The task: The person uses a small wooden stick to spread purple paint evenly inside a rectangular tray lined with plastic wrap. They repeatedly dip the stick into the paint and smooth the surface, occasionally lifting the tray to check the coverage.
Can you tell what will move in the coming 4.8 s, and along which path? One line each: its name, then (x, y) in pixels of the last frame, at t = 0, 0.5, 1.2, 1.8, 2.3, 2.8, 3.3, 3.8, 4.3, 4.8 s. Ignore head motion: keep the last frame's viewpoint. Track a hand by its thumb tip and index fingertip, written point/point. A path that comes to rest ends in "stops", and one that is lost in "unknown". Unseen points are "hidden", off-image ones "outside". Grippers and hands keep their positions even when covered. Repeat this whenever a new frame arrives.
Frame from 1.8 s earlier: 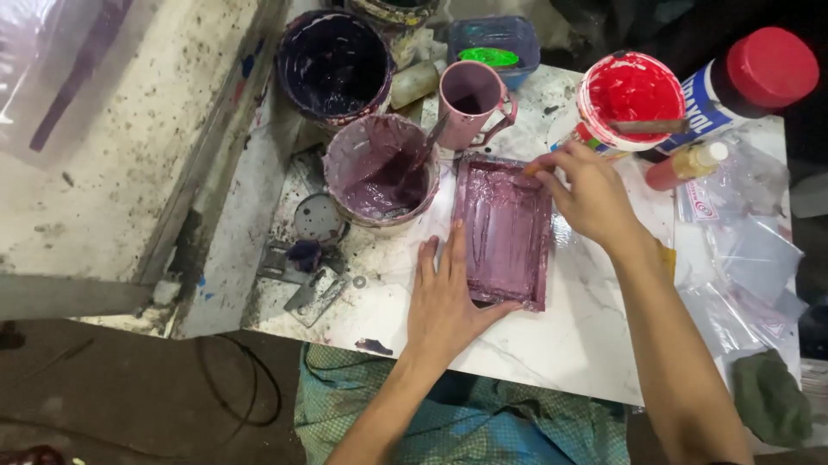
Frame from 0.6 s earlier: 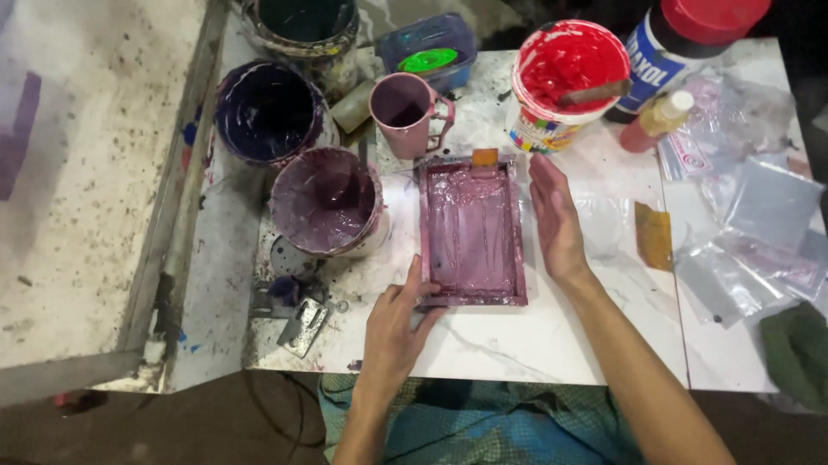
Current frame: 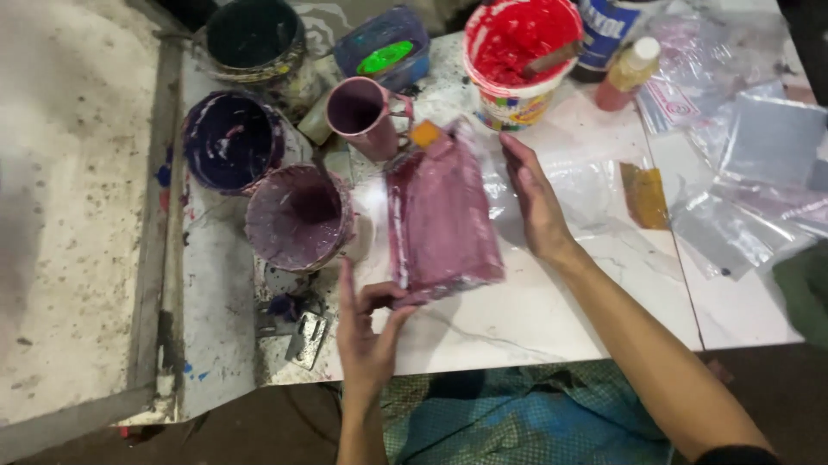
purple paint-coated rectangular tray (screen frame): (442, 217) (449, 219) (515, 217) (505, 216) (504, 215) (500, 217) (491, 219) stops
small orange-brown squeegee stick: (428, 137) (434, 140) (507, 139) (506, 140) (506, 140) (506, 140) (500, 163) (489, 183) (498, 208) (517, 262)
left hand: (411, 309)/(343, 261) (409, 314)/(345, 265) (496, 300)/(469, 251) (485, 301)/(460, 250) (487, 299)/(461, 245) (502, 296)/(448, 242) (511, 292)/(447, 244) stops
right hand: (522, 167)/(503, 137) (569, 198)/(547, 143) (586, 227)/(591, 189) (565, 237)/(574, 201) (563, 237)/(570, 202) (539, 163)/(525, 134) (513, 169)/(511, 150) (506, 193)/(485, 179) (518, 212)/(494, 199) (530, 273)/(516, 260)

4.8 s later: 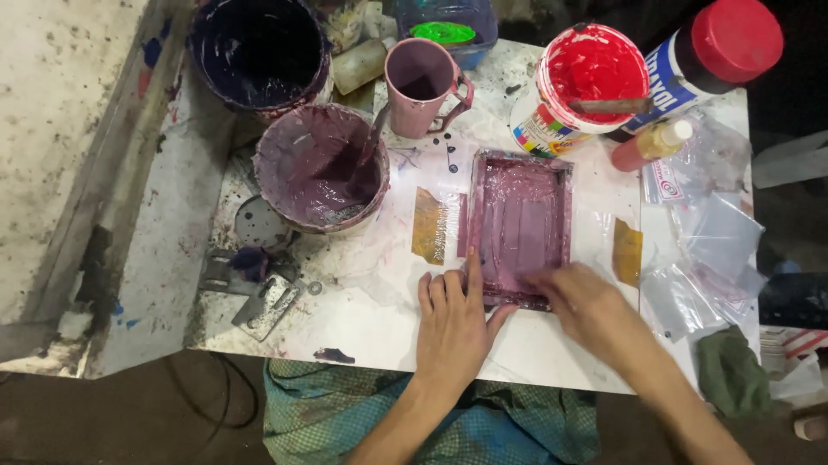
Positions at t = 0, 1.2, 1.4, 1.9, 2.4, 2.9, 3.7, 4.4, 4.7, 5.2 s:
small orange-brown squeegee stick: (530, 280) (516, 262) (516, 231) (522, 269) (517, 262) (534, 250) (518, 284) (548, 166) stops
left hand: (517, 305)/(472, 249) (516, 306)/(470, 248) (517, 306)/(471, 250) (517, 306)/(471, 251) (516, 305)/(470, 250) (516, 306)/(471, 249) (518, 306)/(471, 249) (519, 308)/(475, 249) (520, 307)/(474, 250) (462, 282)/(449, 240)
right hand: (540, 294)/(528, 278) (540, 288)/(517, 261) (527, 241)/(523, 228) (532, 273)/(521, 263) (544, 289)/(519, 262) (556, 270)/(536, 250) (541, 306)/(518, 287) (561, 172)/(547, 155) (568, 169)/(565, 154) (585, 249)/(589, 240)

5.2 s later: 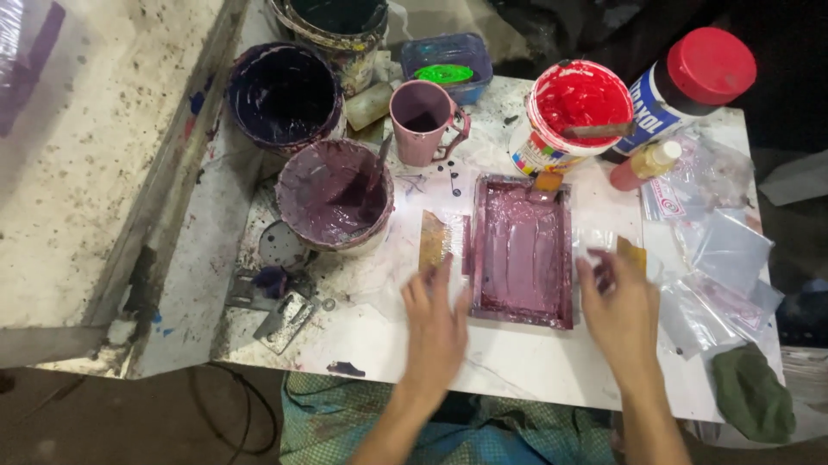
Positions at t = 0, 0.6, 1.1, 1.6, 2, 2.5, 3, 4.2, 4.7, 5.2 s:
purple paint-coated rectangular tray (screen frame): (523, 252) (523, 250) (609, 269) (589, 272) (553, 257) stops
small orange-brown squeegee stick: (546, 186) (546, 186) (651, 208) (622, 207) (578, 191) (580, 192) (580, 192) (579, 212) (555, 245) (569, 230)
clear plastic sheet with purple stripes: (461, 243) (463, 245) (494, 248) (486, 248) stops
left hand: (466, 295)/(452, 256) (439, 259)/(447, 225) (433, 259)/(443, 225) (433, 259)/(434, 224) (405, 266)/(433, 225) (410, 263)/(431, 226) (413, 261)/(430, 224) (568, 371)/(556, 324) (579, 374)/(556, 327) (585, 410)/(557, 326)
right hand: (583, 262)/(588, 254) (566, 309)/(568, 298) (640, 341)/(646, 329) (627, 337)/(631, 325) (599, 314)/(603, 301) (598, 312)/(603, 300) (601, 313)/(606, 299) (585, 219)/(579, 207) (584, 265)/(560, 248) (582, 242)/(569, 226)

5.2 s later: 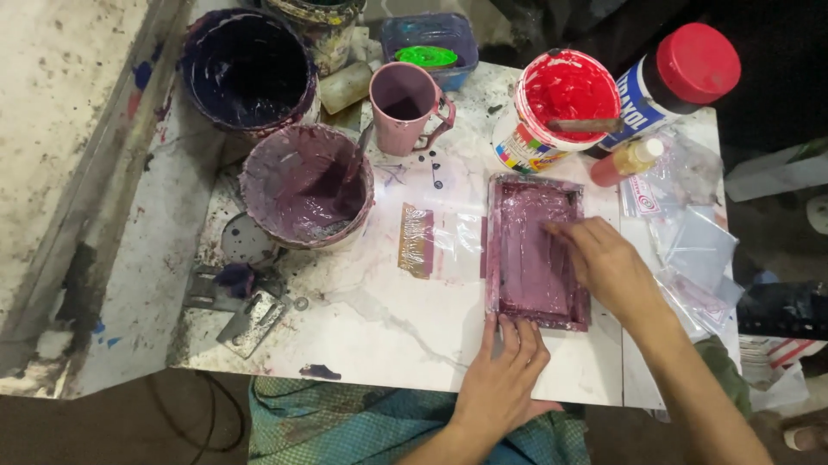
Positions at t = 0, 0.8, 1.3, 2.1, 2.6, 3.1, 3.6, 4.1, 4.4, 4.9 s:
small orange-brown squeegee stick: (550, 229) (535, 258) (519, 241) (540, 281) (537, 279) (535, 234) (559, 255) (560, 207) (549, 215) (566, 214)
right hand: (563, 242)/(551, 226) (566, 285)/(545, 276) (545, 260)/(520, 239) (570, 309)/(552, 303) (559, 297)/(551, 301) (564, 251)/(545, 242) (578, 257)/(572, 246) (567, 216)/(564, 206) (555, 225)/(549, 214) (575, 222)/(569, 213)

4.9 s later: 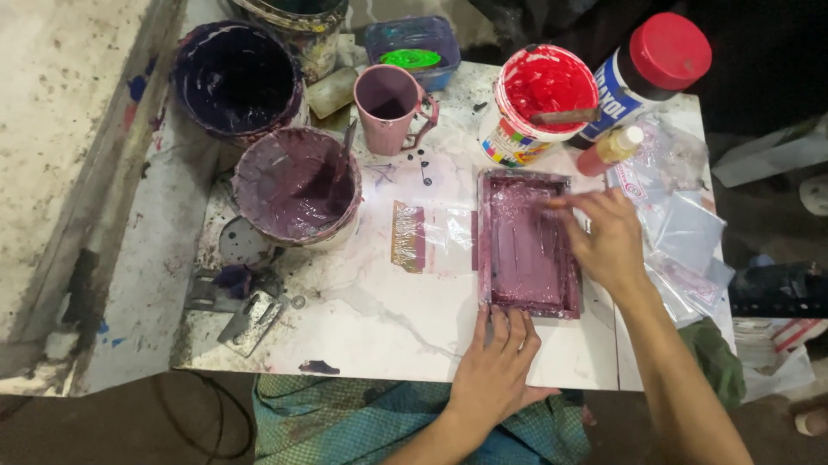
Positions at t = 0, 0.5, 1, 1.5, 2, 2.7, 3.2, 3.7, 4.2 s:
purple paint-coated rectangular tray (screen frame): (528, 243) (526, 244) (525, 247) (524, 249) (569, 253) (565, 265) (554, 260) (553, 260) (567, 258)
small orange-brown squeegee stick: (551, 204) (544, 186) (545, 184) (545, 184) (600, 188) (599, 199) (587, 196) stops
left hand: (561, 392)/(527, 317) (557, 393)/(527, 319) (545, 371)/(515, 314) (378, 260)/(400, 221) (399, 257)/(400, 225) (360, 264)/(383, 220) (376, 262)/(385, 230) (378, 262)/(386, 224) (444, 295)/(450, 273)
right hand: (559, 211)/(552, 202) (557, 183)/(548, 167) (580, 278)/(588, 263) (568, 302)/(574, 286) (604, 307)/(604, 302) (608, 320)/(612, 310) (598, 308)/(602, 304) (596, 309)/(602, 303) (620, 245)/(641, 211)

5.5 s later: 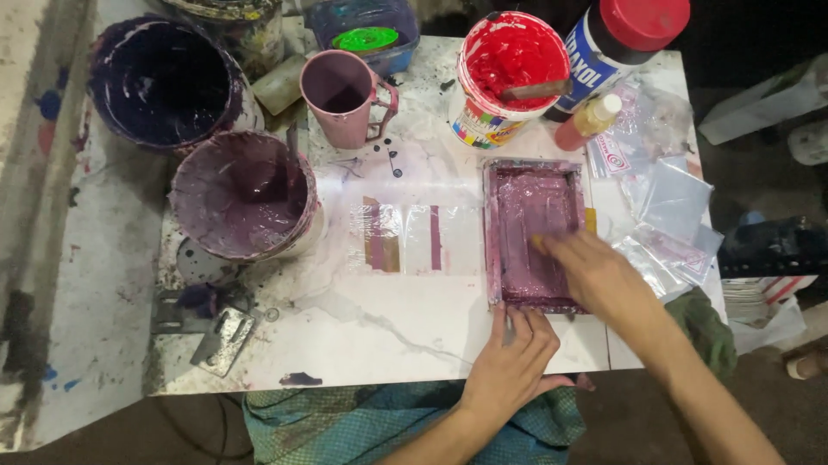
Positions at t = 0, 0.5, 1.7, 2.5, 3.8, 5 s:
small orange-brown squeegee stick: (538, 243) (549, 225) (526, 209) (537, 251) (551, 172) (552, 173)
left hand: (575, 381)/(542, 314) (565, 372)/(541, 314) (563, 373)/(543, 318) (559, 370)/(542, 319) (562, 376)/(543, 318) (336, 266)/(357, 211)
right hand: (580, 269)/(539, 243) (577, 248)/(549, 225) (558, 227)/(525, 208) (579, 281)/(543, 252) (560, 179)/(549, 163) (582, 297)/(586, 288)

